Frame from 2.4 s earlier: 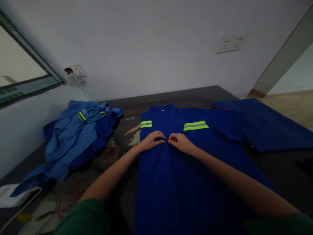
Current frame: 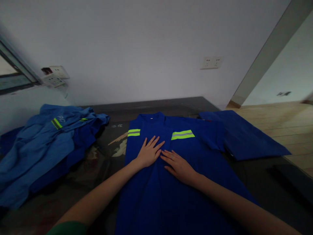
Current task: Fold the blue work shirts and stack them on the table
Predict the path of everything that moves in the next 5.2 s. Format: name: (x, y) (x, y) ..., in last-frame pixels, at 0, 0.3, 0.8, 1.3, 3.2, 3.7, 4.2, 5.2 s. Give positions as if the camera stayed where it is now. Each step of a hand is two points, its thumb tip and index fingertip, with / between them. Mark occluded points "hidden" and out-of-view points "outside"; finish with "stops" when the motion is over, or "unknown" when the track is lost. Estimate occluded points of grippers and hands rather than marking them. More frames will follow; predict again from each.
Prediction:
blue work shirt with reflective stripes: (171, 176) (171, 176) (171, 176) (171, 176) (157, 194) (149, 186) (149, 189) (149, 194)
left hand: (160, 152)/(165, 143) (160, 151)/(165, 143) (162, 152)/(168, 144) (154, 142)/(159, 136) (158, 107)/(160, 109) (141, 125)/(136, 118) (135, 124)/(135, 115) (146, 141)/(149, 137)
right hand: (166, 167)/(159, 159) (166, 167)/(159, 159) (199, 176)/(190, 166) (196, 183)/(189, 166) outside outside outside unknown

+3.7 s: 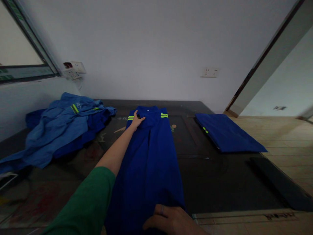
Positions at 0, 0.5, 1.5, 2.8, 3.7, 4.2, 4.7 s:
blue work shirt with reflective stripes: (148, 162) (148, 162) (148, 164) (149, 165) (151, 168) (148, 162) (148, 158)
left hand: (145, 118)/(141, 112) (140, 116)/(140, 108) (148, 130)/(151, 128) (144, 149)/(147, 143) (159, 195)/(169, 180) (155, 142)/(153, 134) (150, 137)/(150, 138)
right hand: outside/(141, 229) outside outside (196, 231)/outside outside/(181, 233) (178, 147)/(177, 144) (169, 130)/(167, 125)

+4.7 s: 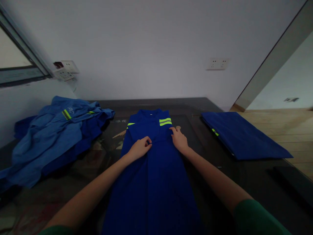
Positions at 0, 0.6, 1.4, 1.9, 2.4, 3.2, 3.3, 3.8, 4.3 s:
blue work shirt with reflective stripes: (151, 168) (150, 164) (149, 159) (150, 152) (151, 155) (153, 159) (153, 159) (153, 166) (153, 166)
left hand: (151, 144)/(152, 144) (152, 146)/(154, 142) (152, 141)/(161, 137) (164, 143)/(164, 133) (164, 143)/(164, 133) (164, 143)/(164, 133) (164, 143)/(164, 133) (160, 140)/(163, 133) (157, 139)/(156, 131)
right hand: (173, 134)/(170, 128) (158, 138)/(157, 137) (161, 120)/(160, 117) (158, 118)/(162, 113) (164, 112)/(164, 113) (164, 110)/(164, 110) (163, 109)/(163, 107) (159, 120)/(164, 116) (161, 124)/(158, 122)

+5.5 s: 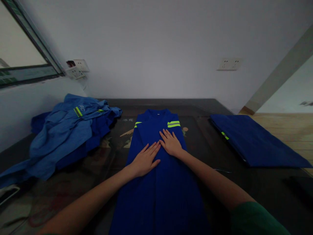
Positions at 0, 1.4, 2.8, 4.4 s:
blue work shirt with reflective stripes: (158, 168) (159, 177) (159, 177) (159, 153)
left hand: (160, 160)/(161, 146) outside outside (136, 128)/(136, 126)
right hand: (160, 140)/(160, 132) outside outside unknown

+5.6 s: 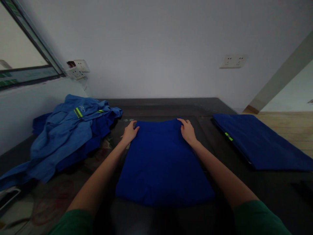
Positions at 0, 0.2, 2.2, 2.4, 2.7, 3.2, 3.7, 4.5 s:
blue work shirt with reflective stripes: (161, 160) (161, 161) (157, 160) (157, 160) (156, 160) (154, 163) (155, 164) (159, 161)
left hand: (138, 127)/(136, 122) (139, 128)/(137, 123) (119, 183)/(128, 179) (122, 185)/(130, 187) (118, 190)/(125, 196) (123, 205)/(130, 199) (128, 191)/(127, 194) (135, 128)/(133, 133)
right hand: (183, 126)/(178, 119) (183, 126)/(178, 122) (134, 122)/(135, 123) (133, 126)/(135, 126) (132, 126)/(135, 124) (134, 126)/(135, 124) (135, 125)/(134, 121) (178, 125)/(178, 123)

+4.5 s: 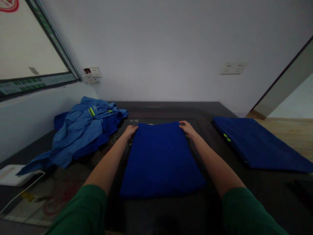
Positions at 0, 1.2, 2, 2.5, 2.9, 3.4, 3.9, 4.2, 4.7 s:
left hand: (140, 127)/(138, 131) (137, 129)/(135, 129) (150, 132)/(149, 126) (182, 137)/(181, 130) unknown
right hand: (179, 126)/(179, 124) (181, 128)/(178, 125) (174, 134)/(174, 127) (207, 189)/(201, 166) (204, 192)/(198, 174) (210, 181)/(203, 172) (167, 173)/(166, 157) (176, 173)/(174, 157) (166, 176)/(165, 158)

